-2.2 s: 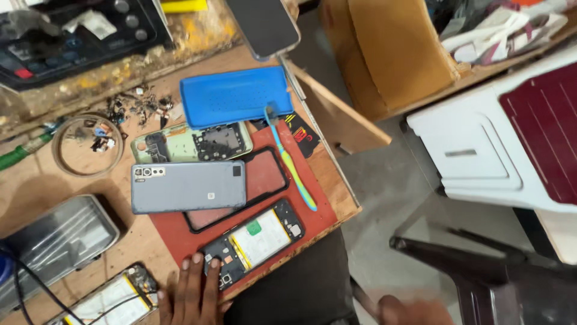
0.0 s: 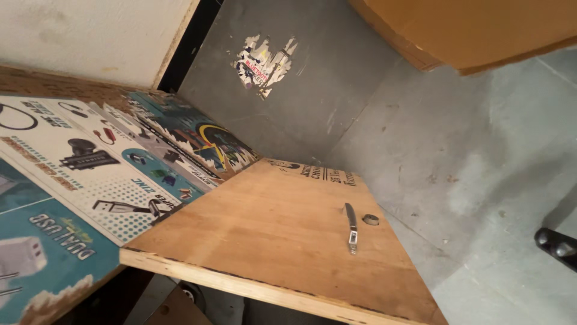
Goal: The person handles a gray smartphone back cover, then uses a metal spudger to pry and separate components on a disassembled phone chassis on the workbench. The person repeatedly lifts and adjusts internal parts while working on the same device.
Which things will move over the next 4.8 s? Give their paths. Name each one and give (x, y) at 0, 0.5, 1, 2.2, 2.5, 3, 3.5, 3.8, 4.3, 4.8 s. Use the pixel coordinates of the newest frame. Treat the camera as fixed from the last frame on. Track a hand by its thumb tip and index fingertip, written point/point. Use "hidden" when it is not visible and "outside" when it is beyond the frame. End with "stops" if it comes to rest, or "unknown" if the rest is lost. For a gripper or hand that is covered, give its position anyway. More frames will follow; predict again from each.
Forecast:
blue electric screwdriver: hidden (562, 290) hidden outside stops
right hand: (375, 232)/(384, 219) (567, 300)/outside outside outside outside outside outside outside outside outside

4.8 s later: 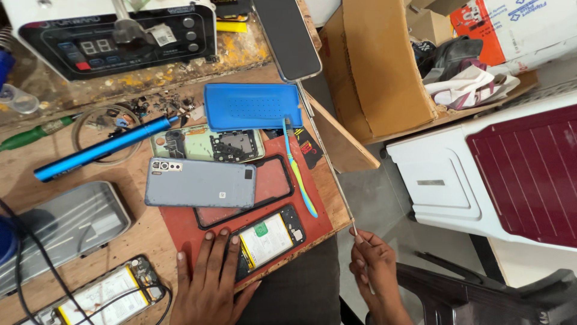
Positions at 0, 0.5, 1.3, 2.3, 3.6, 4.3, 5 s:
metal tweezers: (357, 238) (362, 236) (359, 242) (315, 272) (359, 241) (356, 258) (311, 261)
left hand: (257, 285)/(232, 241) (256, 280)/(231, 238) (259, 284)/(233, 241) (259, 284)/(234, 241) (258, 286)/(232, 243) (261, 289)/(234, 243) (232, 305)/(202, 268)
right hand: (357, 240)/(352, 235) (364, 249)/(359, 238) (357, 238)/(356, 231) (331, 269)/(331, 266) (356, 244)/(358, 236) (356, 267)/(359, 251) (312, 272)/(311, 253)

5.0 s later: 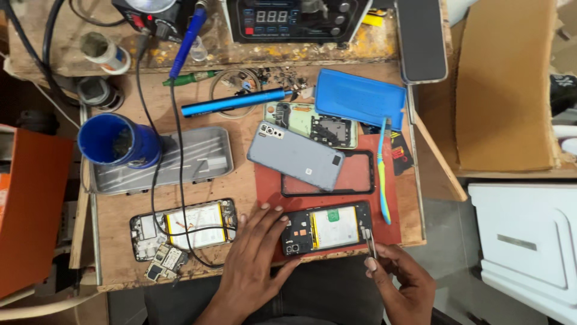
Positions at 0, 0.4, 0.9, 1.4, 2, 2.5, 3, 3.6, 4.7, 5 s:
metal tweezers: (372, 253) (366, 250) (337, 214) (327, 211) (315, 215) (349, 211) (378, 205) (366, 212) (389, 200) (375, 200)
left hand: (295, 261)/(281, 218) (267, 269)/(260, 257) (290, 293)/(296, 241) (296, 293)/(296, 238) (295, 293)/(296, 240) (291, 276)/(294, 236) (290, 273)/(295, 236) (290, 276)/(297, 236) (289, 272)/(295, 237) (290, 271)/(296, 237)
right hand: (371, 263)/(374, 246) (366, 252)/(368, 233) (314, 217)/(313, 205) (299, 212)/(300, 203) (292, 214)/(292, 206) (325, 200)/(325, 193) (354, 200)/(355, 194) (341, 199)/(340, 197) (359, 194)/(362, 193) (357, 196)/(354, 193)

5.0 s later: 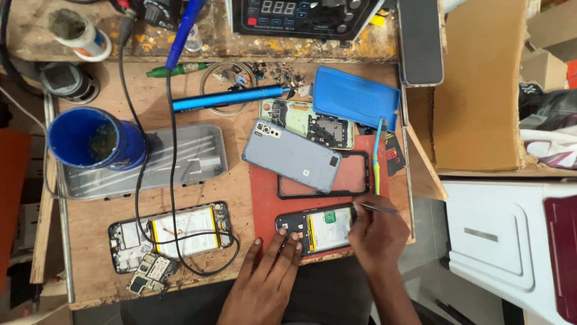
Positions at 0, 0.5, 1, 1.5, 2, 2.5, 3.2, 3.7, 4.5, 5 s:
metal tweezers: (376, 208) (347, 225) (334, 218) (366, 209) (403, 216) (390, 223) (298, 237) (337, 224) (323, 234) (310, 240)
right hand: (358, 203)/(355, 200) (340, 219)/(335, 208) (318, 214)/(317, 214) (337, 206)/(340, 206) (368, 205)/(373, 201) (349, 207)/(358, 206) (292, 219)/(293, 218) (300, 215)/(306, 211) (290, 219)/(290, 216) (293, 221)/(293, 219)

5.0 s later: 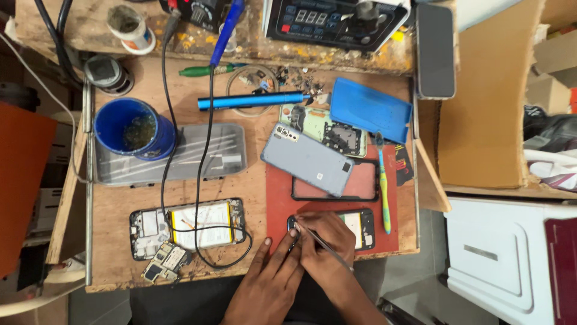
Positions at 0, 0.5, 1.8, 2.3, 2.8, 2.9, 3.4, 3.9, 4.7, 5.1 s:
metal tweezers: (323, 244) (335, 255) (362, 237) (367, 230) (389, 223) (395, 222) (388, 233) (401, 231) (465, 259) (495, 303)
black phone chassis with green battery sticker: (332, 232) (332, 232) (332, 232) (332, 232) (332, 232) (332, 232) (332, 232) (332, 232) (344, 235) (339, 256)
left hand: (295, 284)/(301, 254) (294, 284)/(301, 252) (292, 282)/(302, 248) (288, 278)/(302, 247) (287, 277)/(300, 248) (287, 275)/(301, 247) (291, 274)/(301, 247) (290, 275)/(301, 250) (328, 261)/(335, 218) (360, 312)/(351, 288)
right hand: (307, 224)/(307, 222) (310, 224)/(314, 222) (346, 218)/(347, 220) (344, 216)/(348, 217) (363, 212)/(370, 210) (368, 212)/(373, 210) (366, 216)/(368, 216) (373, 212)/(380, 211) (446, 228)/(441, 218) (478, 260)/(457, 248)

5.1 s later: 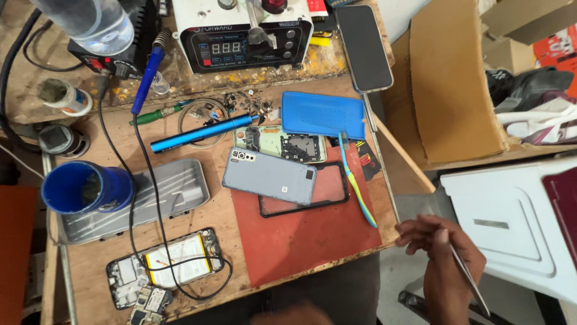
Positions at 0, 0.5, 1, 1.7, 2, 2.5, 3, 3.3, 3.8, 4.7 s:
metal tweezers: (465, 273) (361, 284) (425, 255) (409, 262) (332, 236) (355, 257) (327, 261) (326, 254) (314, 244) (308, 235)
black phone chassis with green battery sticker: (313, 258) (313, 284) (376, 241) (360, 245) (315, 238) stops
left hand: (332, 311)/(320, 288) (319, 309)/(312, 272) outside/(328, 274) outside/(339, 323) outside/(299, 324) (255, 293)/(252, 259) (280, 280)/(272, 229) stops
right hand: (441, 234)/(423, 225) (337, 281)/(336, 259) (396, 238)/(399, 220) (378, 237)/(375, 222) (314, 234)/(310, 220) (328, 259)/(315, 247) (299, 267)/(302, 260) (300, 263)/(301, 258) (307, 257)/(295, 256) (295, 256)/(294, 254)

